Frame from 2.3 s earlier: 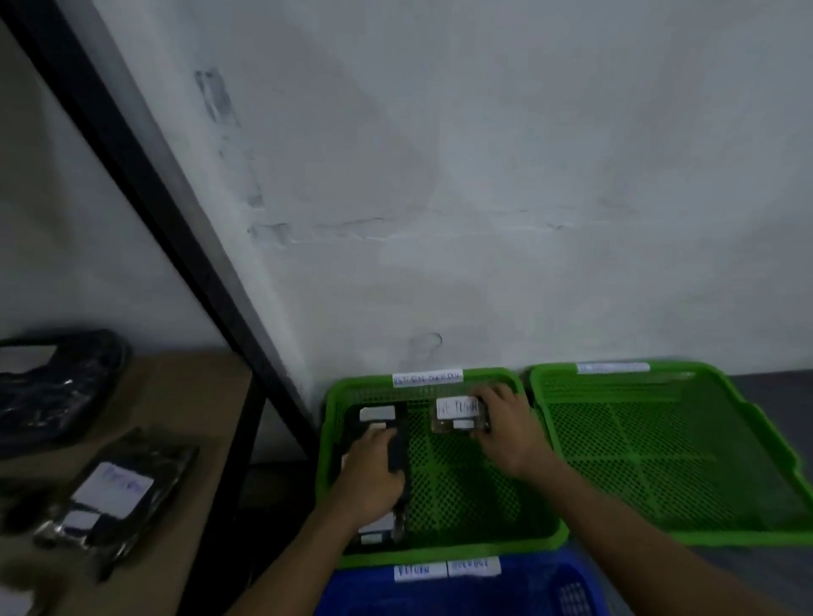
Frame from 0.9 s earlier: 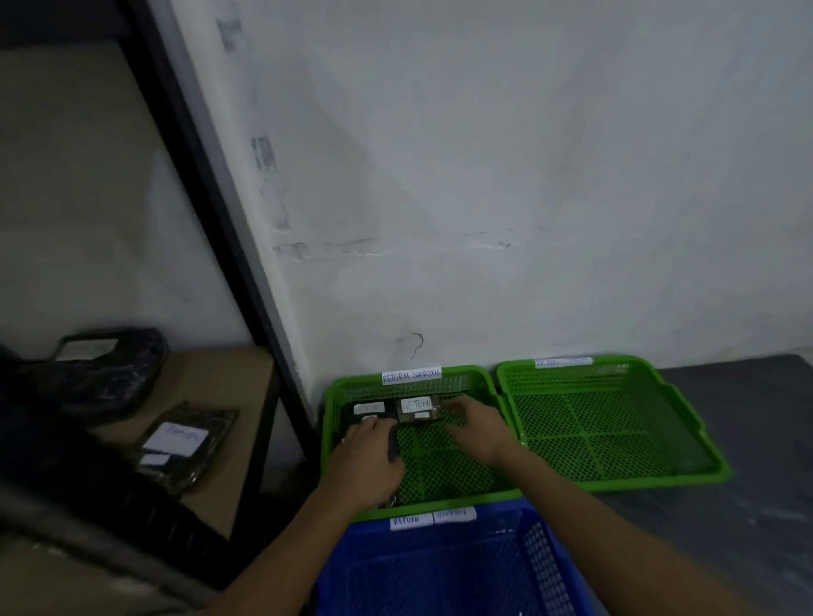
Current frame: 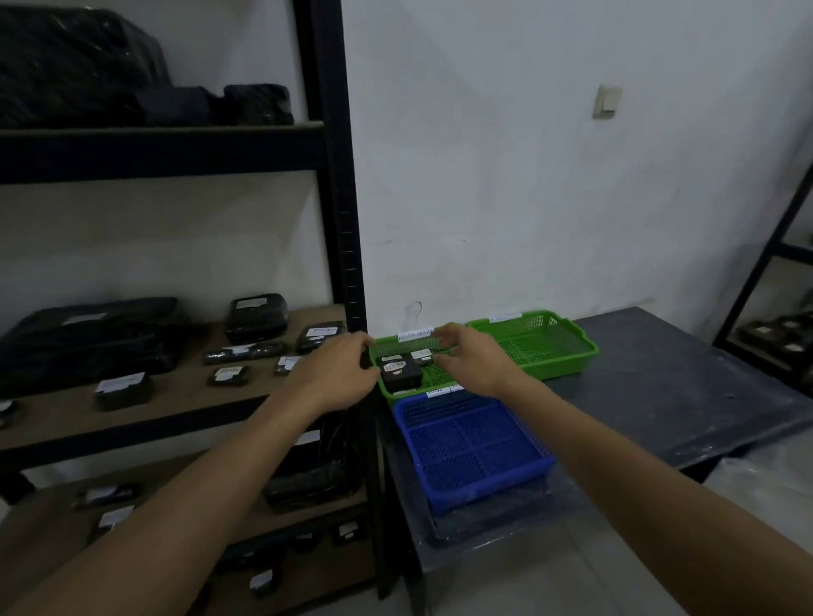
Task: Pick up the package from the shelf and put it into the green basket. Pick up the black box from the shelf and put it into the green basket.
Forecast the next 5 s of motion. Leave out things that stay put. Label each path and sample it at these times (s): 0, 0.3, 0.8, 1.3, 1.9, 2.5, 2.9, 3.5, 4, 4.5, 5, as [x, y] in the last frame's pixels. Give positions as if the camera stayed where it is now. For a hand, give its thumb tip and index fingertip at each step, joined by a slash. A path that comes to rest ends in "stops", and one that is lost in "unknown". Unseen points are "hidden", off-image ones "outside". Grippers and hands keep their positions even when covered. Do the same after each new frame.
round black box with RETURN label: hidden outside outside outside outside outside outside outside [213, 198] [466, 288] [469, 279]
left hand: [380, 365]/[376, 339] [341, 352]/[339, 329] [35, 262]/[30, 215] outside outside outside outside outside [141, 235]/[144, 211] [422, 298]/[426, 286] [437, 299]/[439, 287]
right hand: [434, 354]/[433, 331] [405, 338]/[399, 312] [141, 246]/[135, 204] outside outside outside outside outside [158, 245]/[210, 141] [445, 318]/[480, 255] [458, 295]/[481, 259]

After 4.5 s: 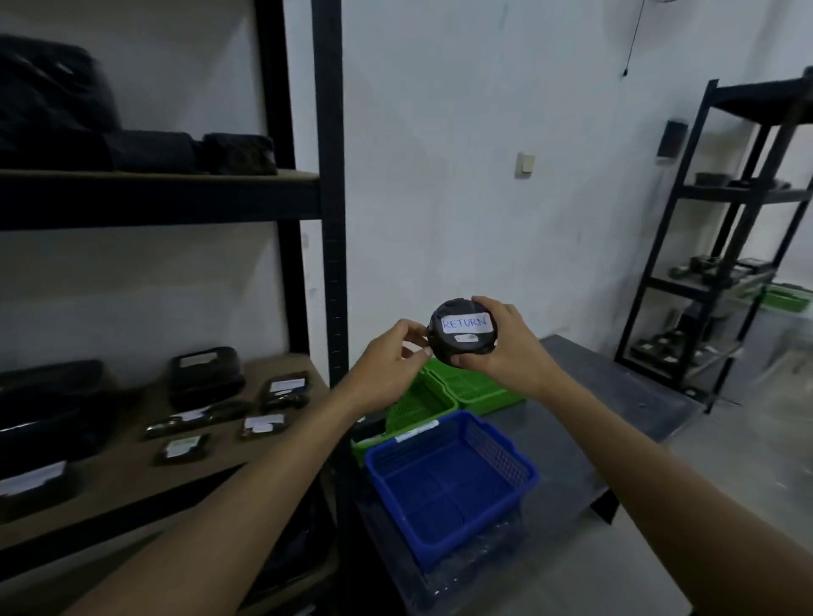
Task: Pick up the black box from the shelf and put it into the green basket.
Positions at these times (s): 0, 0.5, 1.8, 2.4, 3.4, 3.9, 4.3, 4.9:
round black box with RETURN label: [462, 330] [438, 320] [403, 387] stops
left hand: [431, 343]/[432, 331] [413, 341]/[414, 328] [391, 394]/[388, 379] [392, 410]/[388, 393] [399, 385]/[392, 375] [409, 379]/[405, 375] [393, 390]/[378, 370] [272, 365]/[256, 324]
right hand: [452, 361]/[474, 299] [432, 335]/[448, 300] [409, 388]/[405, 365] [400, 389]/[407, 373] [434, 373]/[428, 370] [448, 374]/[441, 359] [440, 390]/[439, 360] [352, 367]/[346, 312]

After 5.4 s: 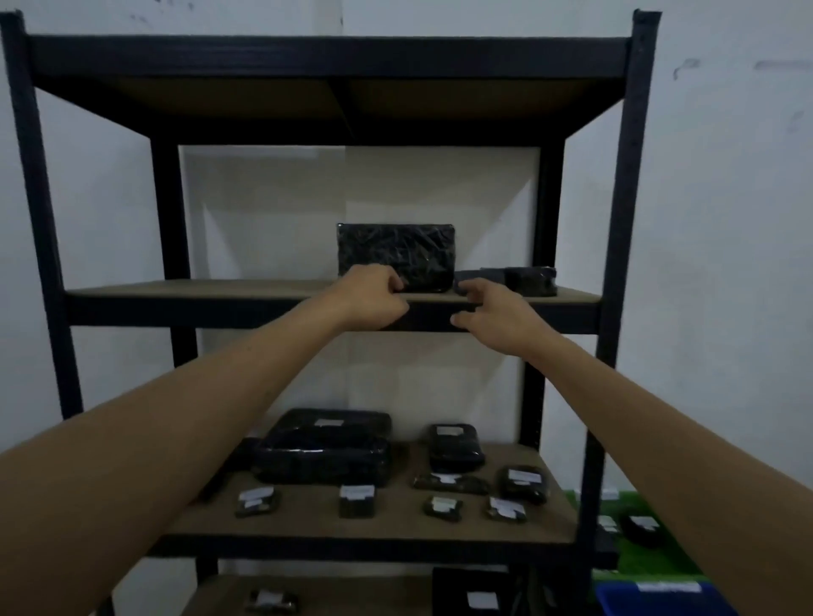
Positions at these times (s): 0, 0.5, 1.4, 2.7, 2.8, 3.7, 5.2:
large black plastic-wrapped box: [396, 257] [400, 263] [397, 227] [310, 273] [312, 272] [258, 260] [258, 260]
left hand: [407, 303]/[404, 286] [352, 206]/[313, 212] [337, 226]/[341, 227] [213, 214]/[222, 237] [212, 213]/[221, 235] [450, 267]/[443, 261] [450, 296]/[449, 255]
right hand: [451, 314]/[460, 281] [438, 210]/[462, 225] [416, 218]/[416, 225] [282, 214]/[303, 245] [283, 214]/[309, 246] [477, 253]/[477, 254] [486, 290]/[494, 251]

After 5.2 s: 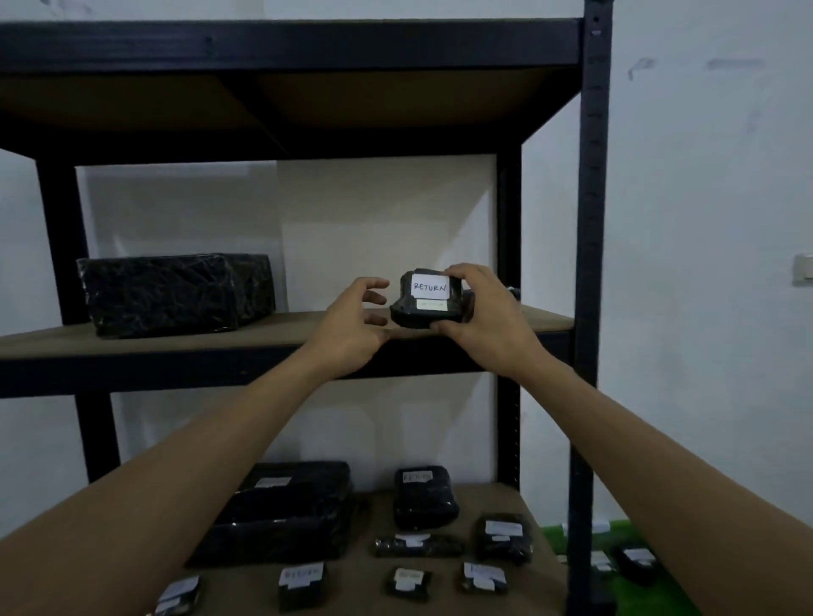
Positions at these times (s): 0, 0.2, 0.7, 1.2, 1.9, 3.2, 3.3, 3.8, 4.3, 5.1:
squarish black box with RETURN label: [429, 297] [471, 308] [675, 445] [724, 480] [639, 516] [616, 588] stops
left hand: [394, 333]/[390, 282] [415, 359]/[420, 310] [641, 513]/[631, 453] [727, 526]/[708, 483] [622, 526]/[604, 501] [612, 594]/[596, 568] [614, 595]/[598, 569] [630, 573]/[609, 548] [655, 546]/[630, 516] [556, 520]/[534, 456]
right hand: [436, 324]/[443, 275] [476, 341]/[483, 284] [700, 484]/[685, 411] [746, 508]/[731, 457] [658, 532]/[640, 499] [639, 605]/[616, 573] [641, 607]/[616, 569] [659, 570]/[642, 550] [692, 537]/[670, 513] [623, 489]/[596, 437]

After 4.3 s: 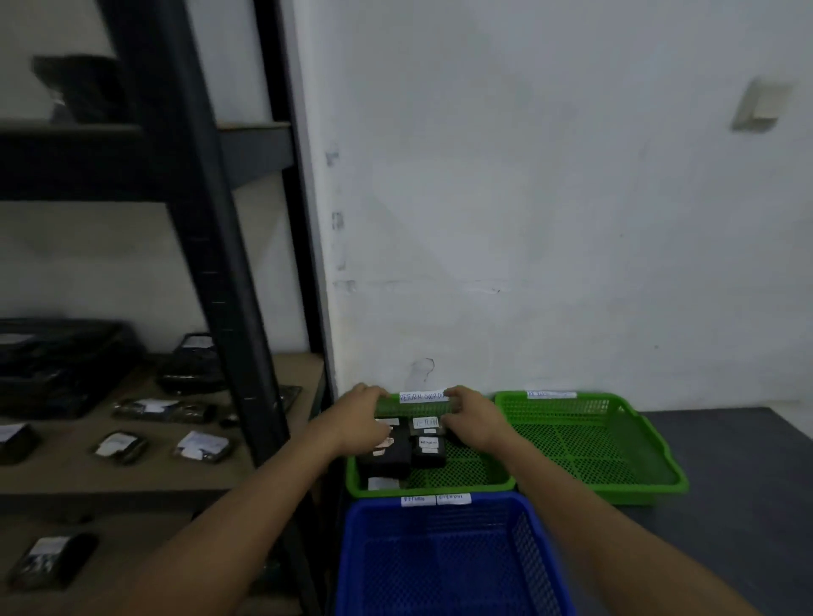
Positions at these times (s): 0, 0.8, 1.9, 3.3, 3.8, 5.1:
round black box with RETURN label: [86, 89] [86, 89] [60, 87] outside [47, 236] [481, 431]
left hand: [385, 428]/[387, 395] outside outside outside outside [436, 442]/[438, 423]
right hand: [448, 419]/[446, 393] outside [44, 101]/[118, 83] outside outside/[70, 166] [473, 449]/[493, 411]

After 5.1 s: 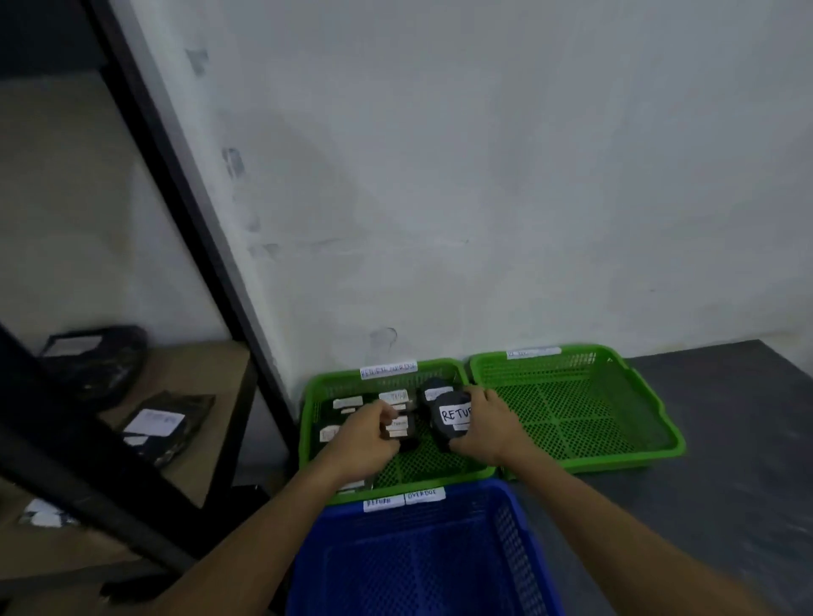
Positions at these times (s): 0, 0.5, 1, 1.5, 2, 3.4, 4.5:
round black box with RETURN label: [453, 417] [443, 438] [436, 434] [438, 429] [430, 451] [430, 451] hidden
left hand: [397, 443]/[399, 416] [389, 458]/[386, 427] [383, 451]/[384, 425] [372, 457]/[375, 428] [319, 482]/[323, 437] unknown
right hand: [443, 444]/[466, 391] [441, 455]/[452, 418] [432, 447]/[448, 415] [447, 443]/[440, 413] [373, 453]/[378, 415] unknown

